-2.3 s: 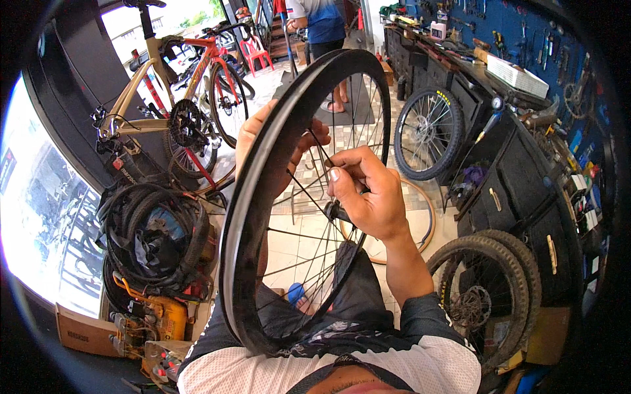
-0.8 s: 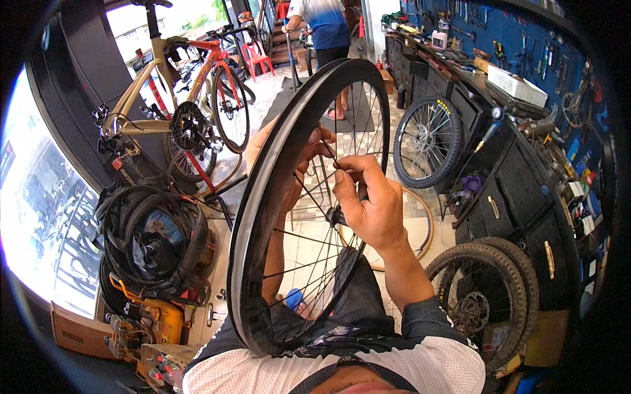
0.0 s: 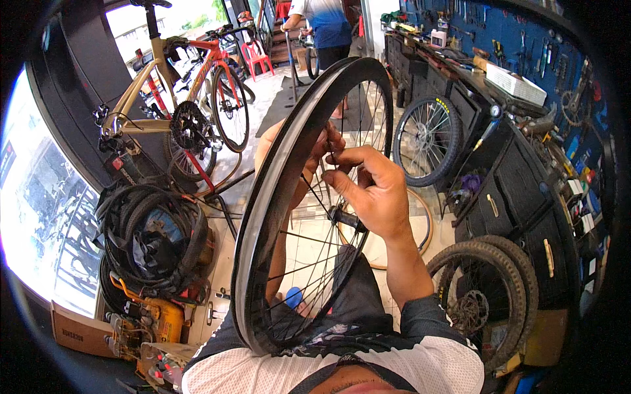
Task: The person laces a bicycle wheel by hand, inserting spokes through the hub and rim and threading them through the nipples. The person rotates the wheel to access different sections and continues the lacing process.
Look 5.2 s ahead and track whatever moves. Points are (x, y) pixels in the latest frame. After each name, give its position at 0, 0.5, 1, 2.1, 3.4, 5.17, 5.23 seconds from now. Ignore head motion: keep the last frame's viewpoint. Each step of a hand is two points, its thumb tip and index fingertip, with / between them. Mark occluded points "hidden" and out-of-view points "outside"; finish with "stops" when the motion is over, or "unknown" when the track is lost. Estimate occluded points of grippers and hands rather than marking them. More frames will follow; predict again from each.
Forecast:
black deep-rim bicycle wheel: (314, 207) (327, 208) (335, 209) (327, 207) (309, 207) (294, 216) (294, 216)
left hand: (315, 134)/(324, 127) (332, 131)/(343, 117) (357, 131)/(352, 122) (332, 128)/(343, 126) (309, 135)/(317, 121) (289, 126)/(310, 103) (297, 120)/(314, 101)
right hand: (331, 174)/(342, 161) (349, 169)/(350, 161) (361, 168)/(359, 159) (343, 173)/(350, 164) (324, 185)/(336, 173) (338, 185)/(327, 179) (338, 186)/(327, 179)

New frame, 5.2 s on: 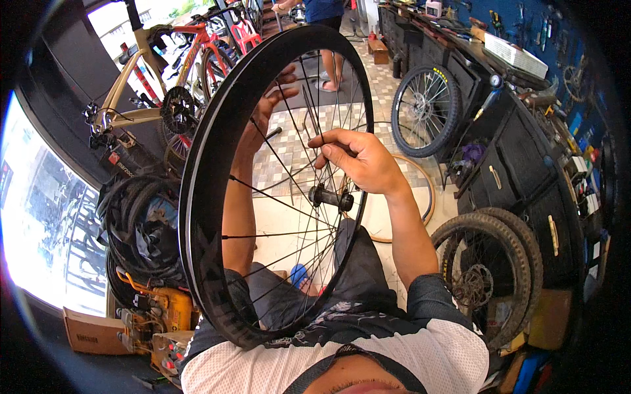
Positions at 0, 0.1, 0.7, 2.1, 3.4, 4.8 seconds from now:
black deep-rim bicycle wheel: (280, 187) (280, 187) (275, 183) (273, 182) (263, 186) (272, 185)
left hand: (265, 92)/(287, 67) (274, 86)/(292, 65) (289, 61)/(305, 59) (277, 66)/(298, 61) (268, 73)/(280, 69) (296, 177)/(313, 160)
right hand: (325, 151)/(314, 146) (325, 152)/(313, 146) (320, 148)/(311, 144) (312, 136)/(321, 134) (315, 177)/(311, 126) (343, 214)/(344, 202)

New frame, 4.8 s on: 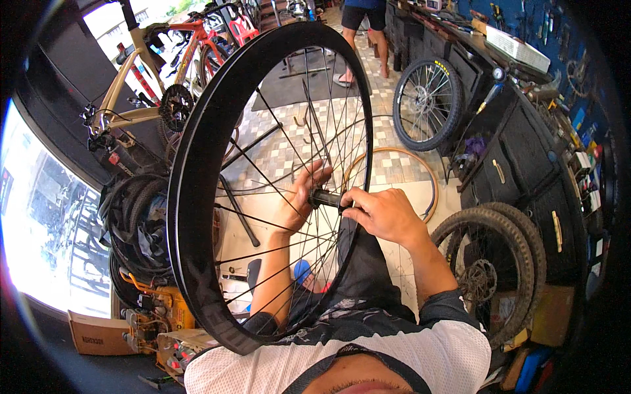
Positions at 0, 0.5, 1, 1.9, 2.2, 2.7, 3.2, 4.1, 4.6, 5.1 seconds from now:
left hand: (299, 178)/(315, 161) (253, 83)/(273, 70) (254, 69)/(271, 64) (262, 73)/(278, 67) (262, 67)/(279, 61) (264, 66)/(276, 62) (266, 66)/(278, 64) (271, 65)/(279, 65) (274, 64)/(285, 63) (269, 68)/(287, 63)
right hand: (347, 215)/(348, 203) (352, 215)/(355, 205) (454, 216)/(454, 212) (337, 190)/(333, 172) (336, 184)/(334, 166) (334, 186)/(333, 168) (332, 184)/(331, 165) (320, 170)/(327, 164) (313, 167)/(321, 161) (315, 159)/(322, 156)

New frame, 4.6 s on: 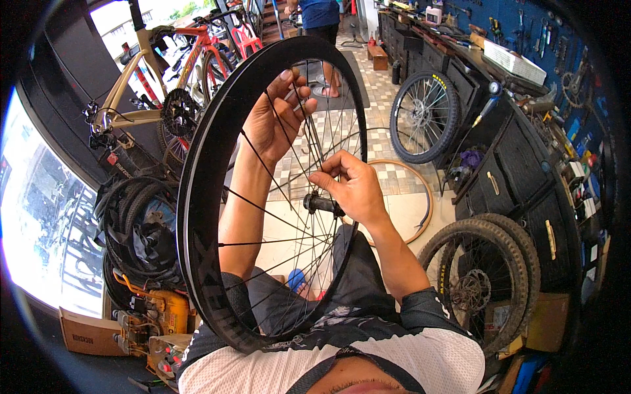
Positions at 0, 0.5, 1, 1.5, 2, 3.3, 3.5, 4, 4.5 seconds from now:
left hand: (281, 75)/(291, 74) (275, 78)/(293, 74) (278, 77)/(293, 73) (265, 88)/(283, 77) (265, 102)/(280, 91) (258, 88)/(271, 82) (275, 74)/(280, 75) (280, 79)/(286, 85) (286, 80)/(288, 95)
right hand: (313, 175)/(321, 171) (316, 169)/(322, 165) (317, 168)/(319, 162) (321, 153)/(325, 138) (289, 152)/(286, 144) (336, 111)/(343, 99) (319, 118)/(316, 106) (290, 81)/(293, 78) (281, 74)/(288, 74)

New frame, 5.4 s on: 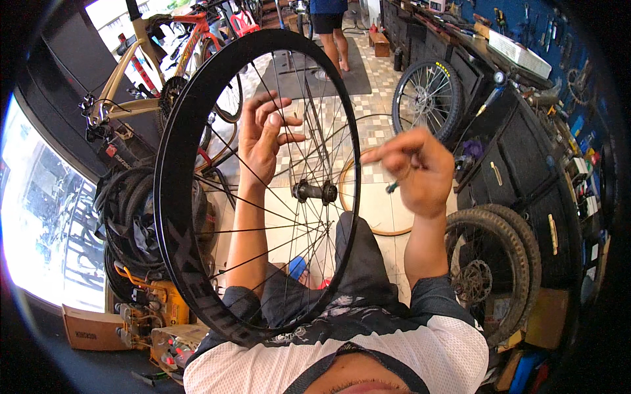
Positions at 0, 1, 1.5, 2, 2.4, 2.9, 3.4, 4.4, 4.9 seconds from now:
black deep-rim bicycle wheel: (261, 187) (259, 185) (265, 184) (270, 185) (277, 188) (285, 187) (278, 186) stops
thin black spoke: (330, 165) (352, 183) (312, 181) (314, 172) (305, 165) (317, 150) (309, 132) (310, 126) (300, 130)
left hand: (269, 112)/(282, 101) (284, 165)/(279, 159) (293, 178)/(293, 170) (279, 169)/(277, 163) (248, 131)/(246, 124) (270, 135)/(267, 129) (291, 136)/(288, 132) (262, 106)/(287, 83) (265, 106)/(286, 88)
right hand: (384, 163)/(384, 152) (373, 190)/(377, 180) (340, 188)/(342, 177) (338, 167)/(345, 160) (344, 175)/(350, 169) (348, 137)/(357, 124) (324, 129)/(324, 119) (308, 145)/(316, 128) (296, 144)/(304, 127)

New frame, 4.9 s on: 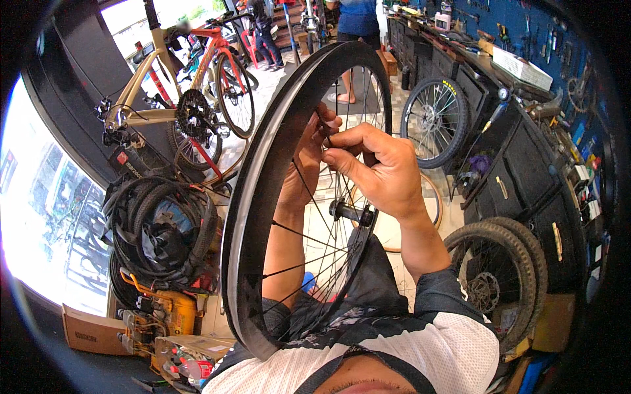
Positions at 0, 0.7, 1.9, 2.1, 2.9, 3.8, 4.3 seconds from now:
black deep-rim bicycle wheel: (309, 199) (313, 200) (304, 202) (307, 201) (300, 201) (295, 203) (294, 203)
left hand: (298, 122)/(316, 106) (308, 125)/(326, 113) (288, 122)/(312, 112) (292, 121)/(318, 114) (278, 122)/(302, 111) (317, 87)/(328, 84) (313, 91)/(328, 83)
right hand: (325, 158)/(333, 143) (322, 160)/(329, 143) (317, 154)/(328, 144) (322, 158)/(331, 150) (335, 129)/(326, 118) (326, 142)/(323, 138) (323, 139)/(319, 135)

